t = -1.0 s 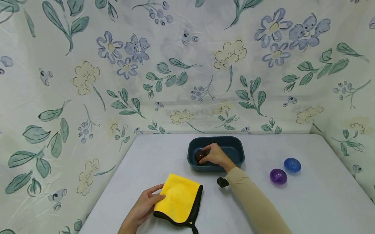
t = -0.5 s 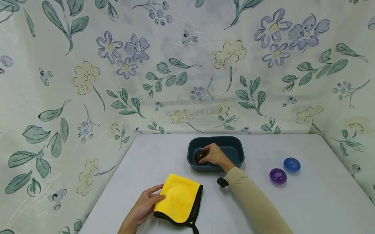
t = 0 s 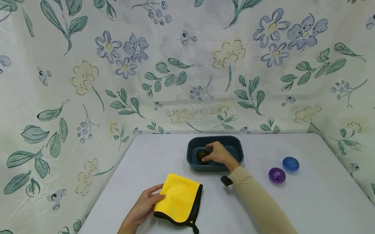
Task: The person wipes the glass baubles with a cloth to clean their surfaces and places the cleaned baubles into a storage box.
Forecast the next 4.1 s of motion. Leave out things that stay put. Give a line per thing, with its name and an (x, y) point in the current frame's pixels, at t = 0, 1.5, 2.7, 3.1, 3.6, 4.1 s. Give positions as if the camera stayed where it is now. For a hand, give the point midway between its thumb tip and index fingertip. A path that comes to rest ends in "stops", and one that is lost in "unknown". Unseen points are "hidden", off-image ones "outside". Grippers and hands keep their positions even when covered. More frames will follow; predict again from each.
brown glass bauble: (202, 156) (225, 145) stops
purple glass bauble: (277, 175) (277, 175) (275, 175) (274, 175) (263, 172) (253, 168)
yellow cloth with black trim: (179, 199) (180, 199) (180, 199) (181, 199) (184, 196) (187, 190)
left hand: (156, 188) (158, 189) (159, 190) (160, 190) (163, 185) (168, 179)
right hand: (195, 152) (268, 164) (265, 175) (263, 176) (253, 171) (244, 166)

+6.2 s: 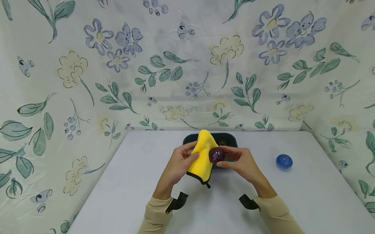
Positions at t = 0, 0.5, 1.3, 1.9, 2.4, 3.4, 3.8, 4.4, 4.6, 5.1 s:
left hand: (190, 147) (193, 147) (196, 152) (193, 150) (193, 148) (196, 150) stops

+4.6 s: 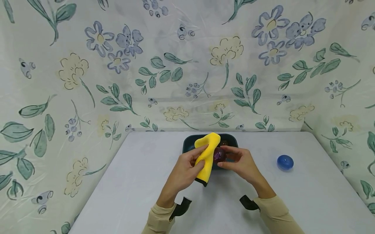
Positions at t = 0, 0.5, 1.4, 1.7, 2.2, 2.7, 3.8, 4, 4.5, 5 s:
purple glass bauble: (219, 155) (220, 156) (215, 160) (216, 157) (217, 155) (219, 154) (215, 162) (215, 161) (218, 155) (221, 153)
right hand: (209, 154) (211, 156) (207, 159) (208, 156) (209, 153) (209, 153) (206, 161) (206, 160) (209, 155) (212, 153)

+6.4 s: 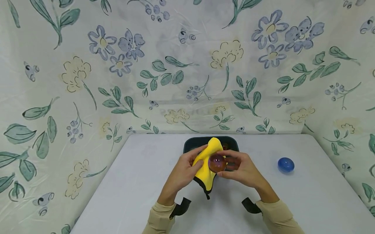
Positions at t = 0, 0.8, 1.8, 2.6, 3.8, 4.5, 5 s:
purple glass bauble: (217, 163) (220, 155) (222, 158) (218, 165) (223, 156) (222, 158) (219, 165)
right hand: (208, 162) (212, 155) (211, 157) (208, 163) (214, 155) (212, 158) (208, 164)

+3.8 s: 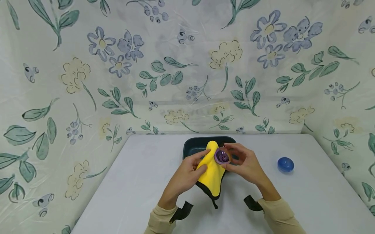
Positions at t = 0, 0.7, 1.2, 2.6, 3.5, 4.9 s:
purple glass bauble: (223, 156) (221, 158) (218, 165) (219, 158) (223, 156) (218, 165)
yellow cloth with black trim: (211, 169) (208, 165) (205, 163) (210, 168) (209, 166) (205, 166)
right hand: (213, 155) (211, 159) (207, 164) (210, 157) (213, 155) (207, 164)

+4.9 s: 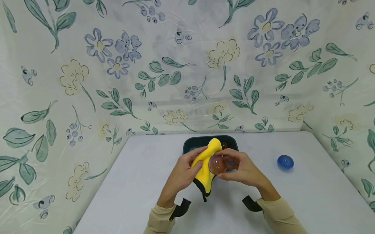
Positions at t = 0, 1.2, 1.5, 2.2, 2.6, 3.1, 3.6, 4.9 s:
purple glass bauble: (217, 164) (222, 154) (221, 155) (219, 162) (217, 166) (217, 164) (217, 162) (222, 157)
right hand: (206, 164) (212, 153) (212, 155) (209, 161) (206, 164) (207, 163) (207, 162) (211, 156)

